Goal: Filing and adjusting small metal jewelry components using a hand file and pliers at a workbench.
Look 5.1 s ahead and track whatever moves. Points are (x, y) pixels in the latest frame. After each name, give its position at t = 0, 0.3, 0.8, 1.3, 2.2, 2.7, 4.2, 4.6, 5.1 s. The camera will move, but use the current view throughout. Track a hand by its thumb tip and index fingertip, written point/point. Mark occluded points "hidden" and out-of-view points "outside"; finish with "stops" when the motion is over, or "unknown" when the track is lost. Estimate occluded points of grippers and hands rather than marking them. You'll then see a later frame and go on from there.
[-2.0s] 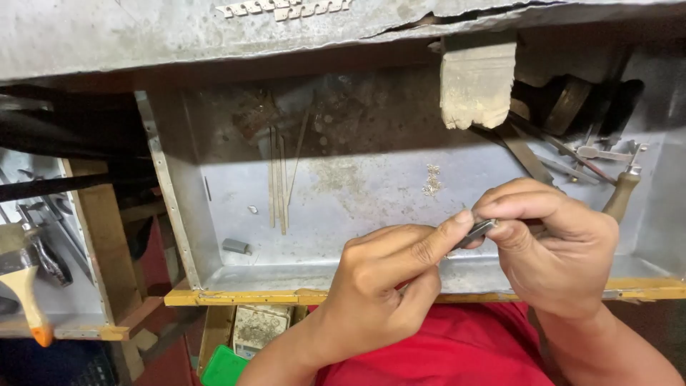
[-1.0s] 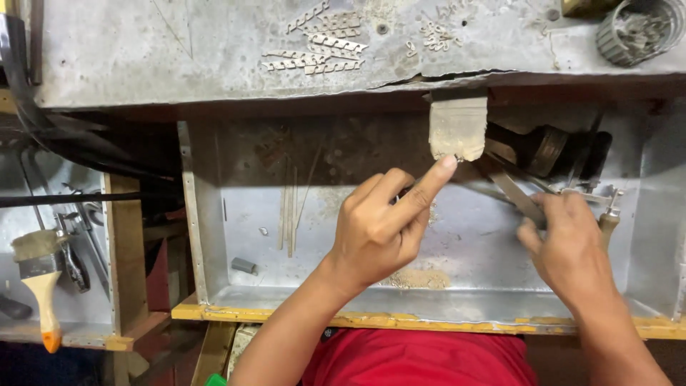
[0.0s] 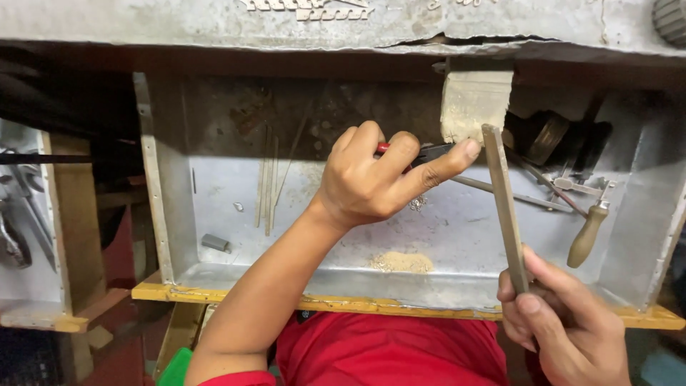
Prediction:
red-handled pliers: (422, 154) (426, 154) (430, 153) (428, 154) (423, 156) (418, 156) (418, 158) (416, 155) (433, 187)
large flat hand file: (512, 244) (516, 240) (512, 213) (540, 241) (539, 218) (568, 170) (544, 203) (581, 163) (551, 128)
left hand: (433, 140)/(474, 145) (458, 146)/(478, 150) (452, 145)/(480, 147) (435, 148)/(471, 147) (430, 155)/(461, 154) (433, 155)/(455, 153) (433, 169)/(452, 158) (429, 156)/(453, 154) (435, 161)/(454, 150)
right hand: (526, 304)/(533, 248) (541, 305)/(547, 250) (537, 271)/(546, 218) (570, 308)/(568, 256) (537, 281)/(526, 241) (531, 241)/(525, 198) (519, 273)/(507, 233) (530, 240)/(528, 198) (479, 213)/(471, 174)

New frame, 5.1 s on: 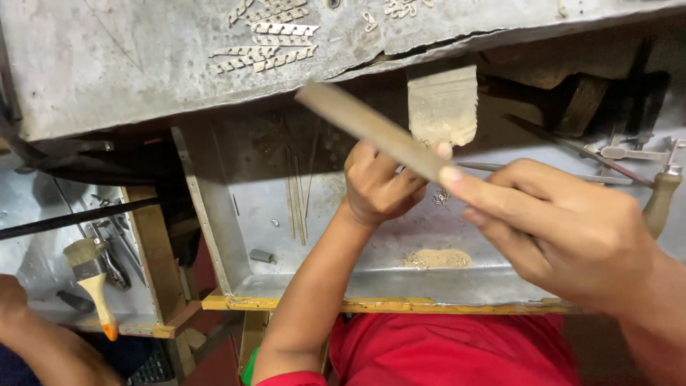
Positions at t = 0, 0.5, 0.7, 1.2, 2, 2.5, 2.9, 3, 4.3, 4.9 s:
red-handled pliers: (426, 189) (445, 228) (443, 235) (413, 171) (419, 162) (413, 165) (447, 219) (430, 233) (446, 236) (412, 172)
large flat hand file: (420, 159) (590, 158) (592, 169) (522, 222) (540, 205) (468, 148) (592, 160) (597, 169) (581, 175) (541, 208)
tiny metal jewelry piece: hidden (498, 196) (496, 201) hidden hidden hidden (485, 187) (488, 196) (492, 216) (461, 144)
left hand: (428, 161)/(447, 147) (464, 234)/(480, 194) (461, 239)/(477, 197) (420, 174)/(450, 153) (444, 150)/(461, 151) (430, 158)/(455, 147) (436, 219)/(462, 193) (449, 231)/(464, 197) (444, 246)/(461, 215) (433, 166)/(448, 150)
right hand: (474, 211)/(452, 175) (506, 199)/(499, 183) (506, 203)/(504, 192) (550, 264)/(552, 195) (574, 262)/(557, 208) (501, 199)/(501, 157) (499, 189)/(501, 174) (500, 194)/(505, 187) (500, 212)/(493, 206) (545, 263)/(523, 214)

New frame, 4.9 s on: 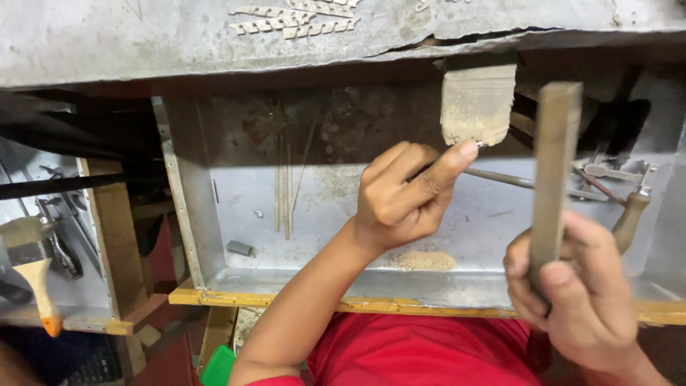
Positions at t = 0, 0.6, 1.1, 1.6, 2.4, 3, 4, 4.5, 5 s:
red-handled pliers: (427, 168) (433, 153) (435, 153) (434, 155) (435, 154) (433, 153) (433, 150) (418, 159) (432, 151)
large flat hand file: (549, 214) (492, 162) (519, 208) (535, 229) (515, 184) (530, 207) (548, 178) (460, 168) (490, 159)
left hand: (446, 165)/(470, 149) (438, 161)/(471, 151) (457, 156)/(476, 152) (456, 151)/(477, 153) (446, 151)/(477, 152) (445, 146)/(475, 153) (457, 144)/(476, 148) (446, 157)/(472, 144) (449, 156)/(473, 150)
right hand: (552, 269)/(527, 220) (508, 212)/(514, 171) (535, 257)/(538, 211) (555, 279)/(551, 228) (535, 235)/(532, 197) (550, 259)/(545, 213) (569, 245)/(568, 189) (493, 217)/(486, 180) (512, 209)/(507, 177)

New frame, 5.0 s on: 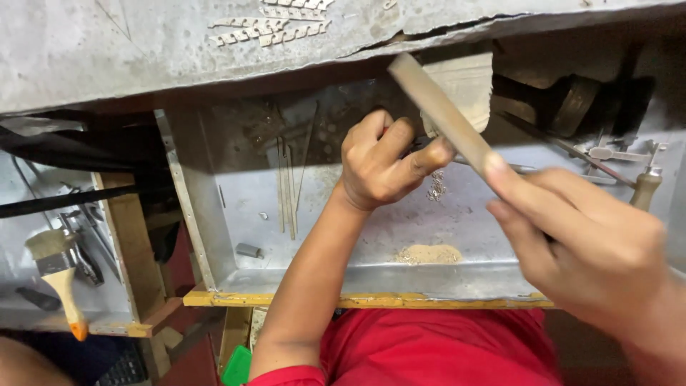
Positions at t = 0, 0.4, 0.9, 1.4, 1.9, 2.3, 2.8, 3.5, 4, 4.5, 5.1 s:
red-handled pliers: (418, 144) (418, 146) (418, 144) (404, 156) (409, 153) (419, 146) (423, 148) (425, 144) (424, 146) (411, 168) (460, 237)
large flat hand file: (475, 148) (525, 208) (517, 195) (469, 184) (452, 156) (497, 176) (519, 204) (518, 198) (533, 214) (602, 171) (595, 185)
tiny metal jewelry piece: hidden hidden hidden hidden hidden hidden hidden hidden hidden (472, 147) (510, 219)
left hand: (436, 148)/(458, 140) (444, 141)/(461, 142) (435, 150)/(456, 143) (435, 150)/(445, 146) (428, 150)/(438, 154) (429, 146)/(456, 145) (444, 148)/(457, 147) (443, 139)/(464, 145) (443, 141)/(469, 145) (428, 166)/(455, 149) (463, 250)/(483, 217)
right hand: (499, 197)/(491, 166) (547, 259)/(542, 215) (538, 245)/(538, 206) (502, 242)/(496, 210) (484, 207)/(479, 169) (521, 224)/(515, 192) (541, 251)/(539, 216) (546, 249)/(533, 201) (555, 267)/(549, 218) (509, 189)/(527, 136) (516, 212)/(515, 207)

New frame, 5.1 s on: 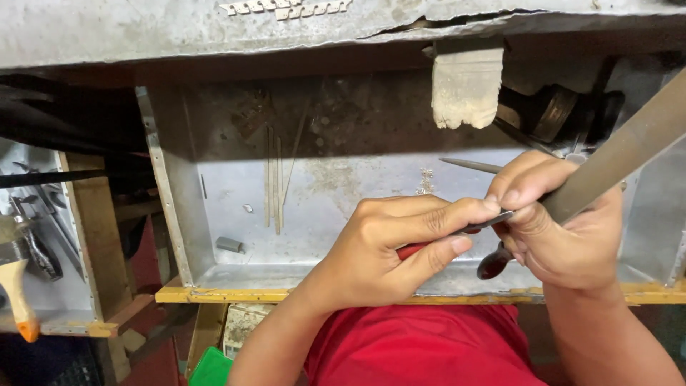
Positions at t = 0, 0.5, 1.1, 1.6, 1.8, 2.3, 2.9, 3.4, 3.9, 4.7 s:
red-handled pliers: (463, 229) (447, 209) (426, 148) (423, 149) (421, 146) (420, 148) (421, 151) (446, 226) (427, 252) (425, 157)
large flat hand file: (590, 182) (571, 173) (523, 230) (498, 167) (520, 163) (486, 146) (495, 157) (604, 192) (604, 194) (546, 211)
tiny metal jewelry piece: (510, 213) (491, 168) hidden hidden hidden hidden hidden (511, 197) (511, 202) (480, 136)
left hand: (465, 242)/(487, 210) (448, 200)/(474, 170) (425, 151)/(471, 138) (447, 138)/(471, 140) (440, 138)/(469, 134) (454, 142)/(463, 140) (439, 142)/(473, 134) (463, 226)/(494, 195) (470, 234)/(498, 199) (429, 159)/(467, 144)
right hand: (515, 206)/(512, 203) (528, 215)/(544, 136) (545, 271)/(534, 228) (513, 219)/(518, 172) (538, 215)/(537, 160) (503, 191)/(506, 158) (511, 206)/(510, 169) (519, 197)/(518, 185) (515, 203)/(526, 199) (549, 246)/(554, 165)

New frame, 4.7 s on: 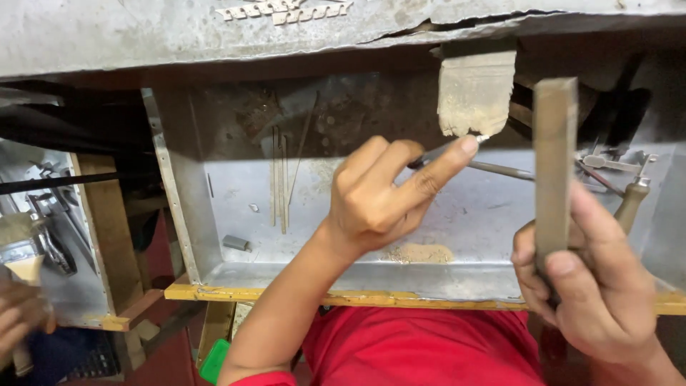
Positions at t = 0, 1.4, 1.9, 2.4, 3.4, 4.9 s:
red-handled pliers: (423, 160) (422, 146) (427, 147) (427, 147) (436, 142) (352, 230)
large flat hand file: (552, 217) (476, 140) (522, 199) (540, 226) (508, 164) (560, 189)
left hand: (429, 161)/(467, 147) (450, 145)/(467, 146) (455, 146)/(478, 149) (456, 142)/(481, 145) (445, 136)/(481, 144) (371, 229)/(355, 193)
right hand: (554, 255)/(563, 168) (504, 196)/(498, 155) (542, 245)/(538, 201) (570, 275)/(568, 219) (526, 215)/(533, 174) (541, 204)/(566, 163)

